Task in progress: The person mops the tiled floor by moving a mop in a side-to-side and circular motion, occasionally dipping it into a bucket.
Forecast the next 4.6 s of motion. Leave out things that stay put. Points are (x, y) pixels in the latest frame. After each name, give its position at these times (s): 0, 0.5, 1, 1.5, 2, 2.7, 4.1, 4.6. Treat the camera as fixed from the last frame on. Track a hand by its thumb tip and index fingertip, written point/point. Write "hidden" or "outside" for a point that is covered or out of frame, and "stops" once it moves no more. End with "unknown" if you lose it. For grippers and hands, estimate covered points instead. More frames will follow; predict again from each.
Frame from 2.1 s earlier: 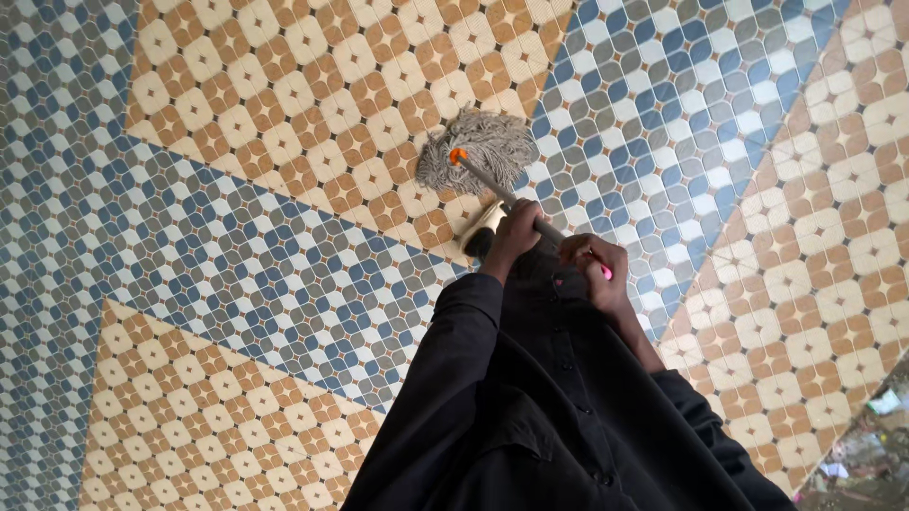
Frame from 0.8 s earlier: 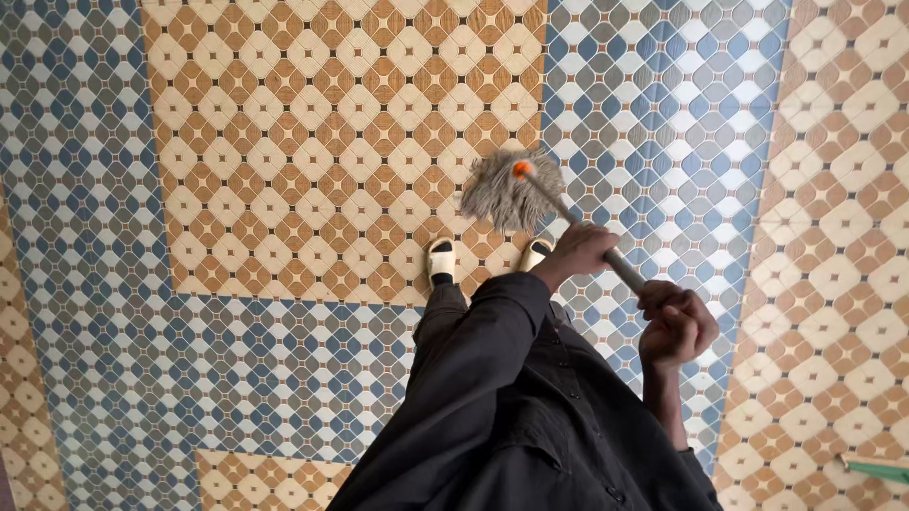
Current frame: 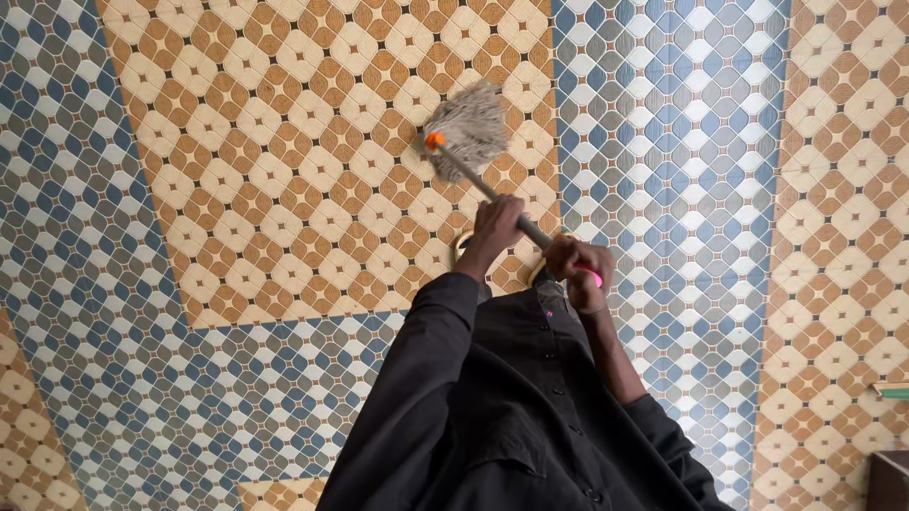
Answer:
string mop with grey handle: (438, 143) (444, 147) (519, 158) (389, 194) (516, 179) (428, 182) (447, 99) (271, 115)
left hand: (528, 219)/(519, 216) (555, 213)/(546, 216) (637, 270)/(634, 262) (509, 257)/(501, 255) (638, 287)/(628, 285) (553, 259)/(550, 249) (560, 197)/(563, 193) (402, 179)/(396, 177)
right hand: (575, 271)/(571, 274) (633, 269)/(626, 287) (756, 336)/(720, 340) (590, 276)/(577, 291) (733, 364)/(711, 376) (645, 295)/(633, 310) (621, 231)/(612, 250) (431, 180)/(426, 194)

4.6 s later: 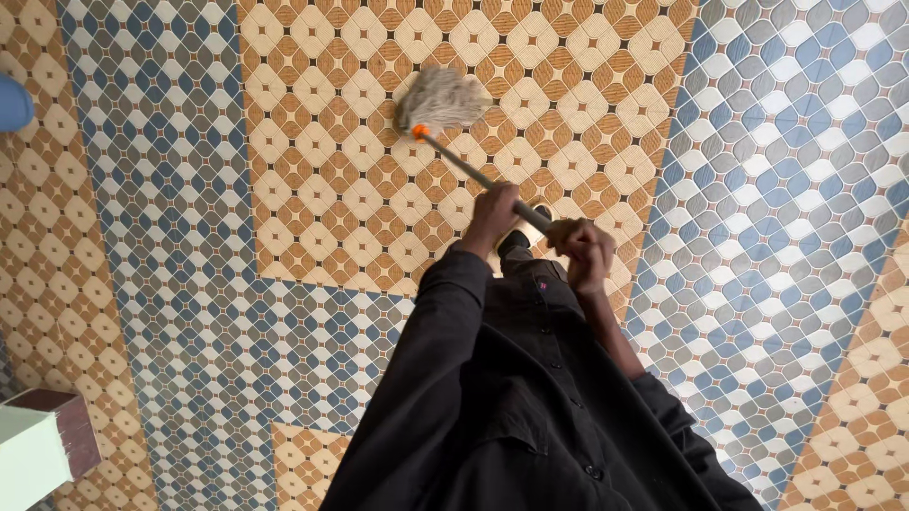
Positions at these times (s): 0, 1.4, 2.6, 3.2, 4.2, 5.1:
string mop with grey handle: (423, 133) (385, 210) (502, 253) (279, 233) (380, 147) (287, 162)
left hand: (518, 205)/(514, 203) (497, 320)/(491, 305) (584, 365)/(589, 362) (404, 277)/(396, 276) (486, 257)/(487, 256) (423, 248)/(414, 246)
right hand: (584, 242)/(573, 253) (558, 378)/(540, 387) (646, 488)/(625, 481) (404, 327)/(400, 338) (466, 339)/(450, 342) (408, 311)/(400, 326)

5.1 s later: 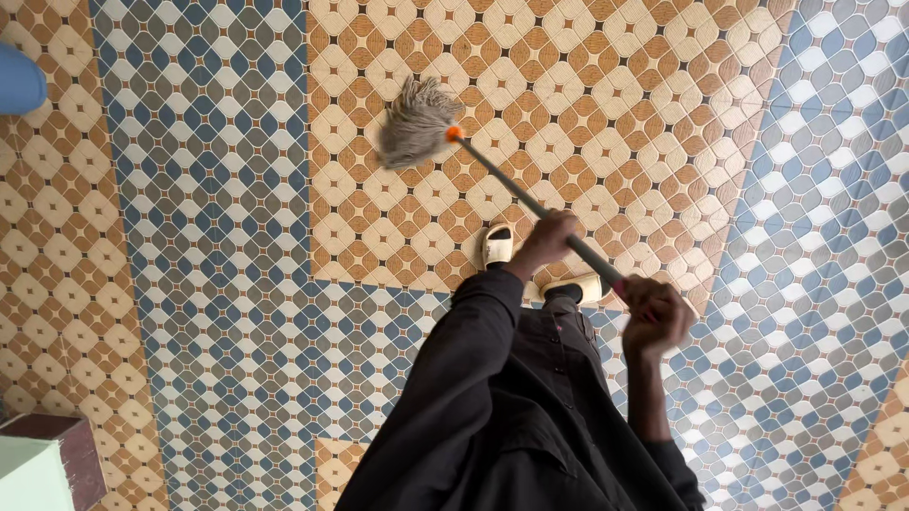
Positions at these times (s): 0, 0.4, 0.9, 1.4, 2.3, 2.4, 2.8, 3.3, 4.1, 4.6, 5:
string mop with grey handle: (457, 136) (566, 170) (439, 172) (441, 195) (536, 206) (506, 189) (398, 192) (390, 220) (334, 230) (357, 142) (310, 100)
left hand: (579, 236)/(570, 234) (656, 303)/(658, 298) (562, 259)/(561, 253) (565, 285)/(554, 283) (629, 334)/(633, 327) (599, 316)/(603, 307) (502, 269)/(496, 263) (490, 271)/(485, 267) (445, 284)/(437, 281) (458, 251)/(455, 247) (422, 211)/(423, 206)
right hand: (676, 299)/(653, 318) (768, 402)/(744, 402) (669, 306)/(650, 311) (661, 339)/(641, 355) (747, 435)/(720, 427) (706, 403)/(688, 400) (573, 314)/(558, 328) (547, 324)/(539, 332) (453, 362)/(448, 372) (418, 333)/(412, 337) (369, 273)/(367, 277)

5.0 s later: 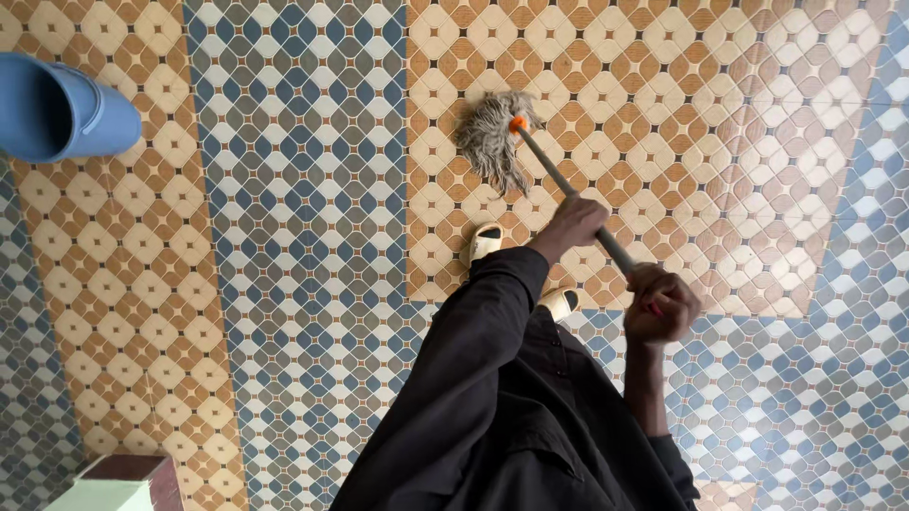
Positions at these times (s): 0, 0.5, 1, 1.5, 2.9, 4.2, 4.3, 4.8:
string mop with grey handle: (520, 128) (390, 151) (501, 138) (484, 162) (545, 218) (525, 119) (548, 116) (460, 103)
left hand: (598, 229)/(600, 224) (508, 216)/(497, 218) (614, 243)/(598, 243) (598, 274)/(595, 267) (632, 331)/(636, 326) (615, 243)/(614, 241) (620, 246)/(625, 241) (551, 217)/(550, 213)
right hand: (668, 297)/(651, 301) (570, 253)/(562, 268) (692, 298)/(678, 317) (717, 335)/(688, 338) (744, 425)/(717, 430) (688, 328)/(670, 334) (687, 327)/(668, 336) (636, 273)/(617, 283)

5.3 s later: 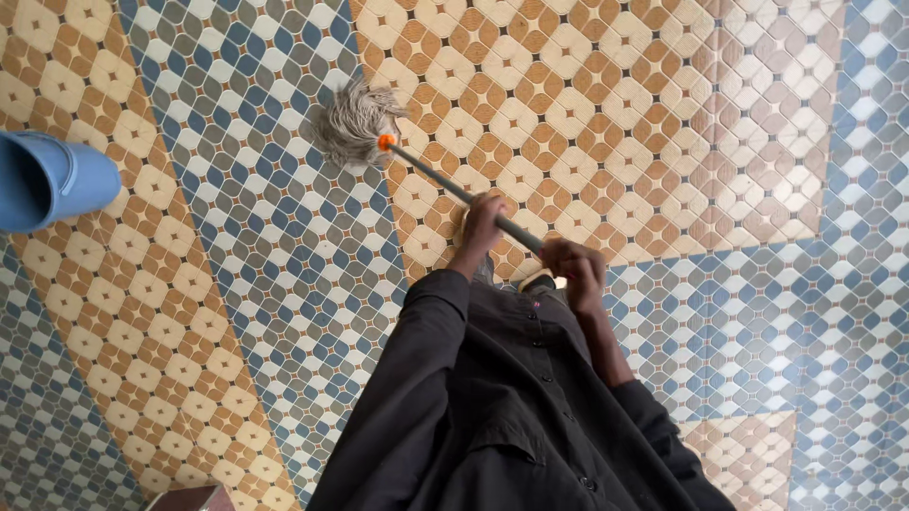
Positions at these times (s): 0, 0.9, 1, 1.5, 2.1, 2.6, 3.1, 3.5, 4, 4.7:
string mop with grey handle: (389, 145) (528, 222) (509, 237) (449, 291) (364, 297) (298, 320) (325, 301) (404, 201) (431, 171) (269, 146)
left hand: (503, 207)/(504, 210) (623, 284)/(623, 281) (601, 281)/(599, 275) (562, 306)/(556, 302) (509, 304)/(506, 301) (438, 313)/(431, 311) (480, 296)/(473, 293) (535, 264)/(526, 261) (529, 255)/(527, 249) (417, 225)/(412, 215)
right hand: (569, 260)/(569, 275) (752, 356)/(730, 363) (720, 345)/(703, 354) (655, 366)/(645, 380) (572, 369)/(564, 375) (472, 369)/(466, 373) (527, 362)/(521, 378) (570, 367)/(559, 363) (579, 332)/(561, 331) (409, 281)/(405, 280)

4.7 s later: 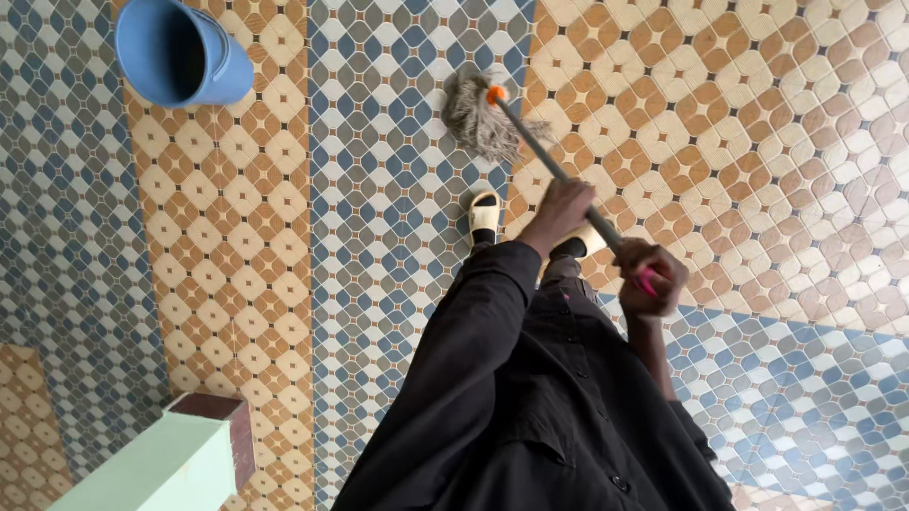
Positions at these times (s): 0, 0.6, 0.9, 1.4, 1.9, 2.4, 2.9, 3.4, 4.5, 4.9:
string mop with grey handle: (497, 98) (359, 130) (450, 111) (508, 87) (347, 55) (297, 149) (441, 117) (362, 150) (449, 249) (456, 271)
left hand: (584, 216)/(584, 206) (494, 191)/(485, 196) (584, 221)/(578, 217) (621, 223)/(626, 217) (479, 148)/(475, 142) (439, 189)/(428, 196) (587, 214)/(581, 212) (512, 215)/(506, 206) (568, 311)/(569, 312) (574, 354)/(575, 349)
right hand: (657, 277)/(636, 273) (542, 221)/(528, 244) (639, 278)/(619, 282) (687, 297)/(668, 293) (506, 147)/(490, 168) (462, 182)/(455, 203) (671, 261)/(643, 274) (573, 221)/(558, 234) (625, 406)/(610, 423) (634, 466)/(617, 465)

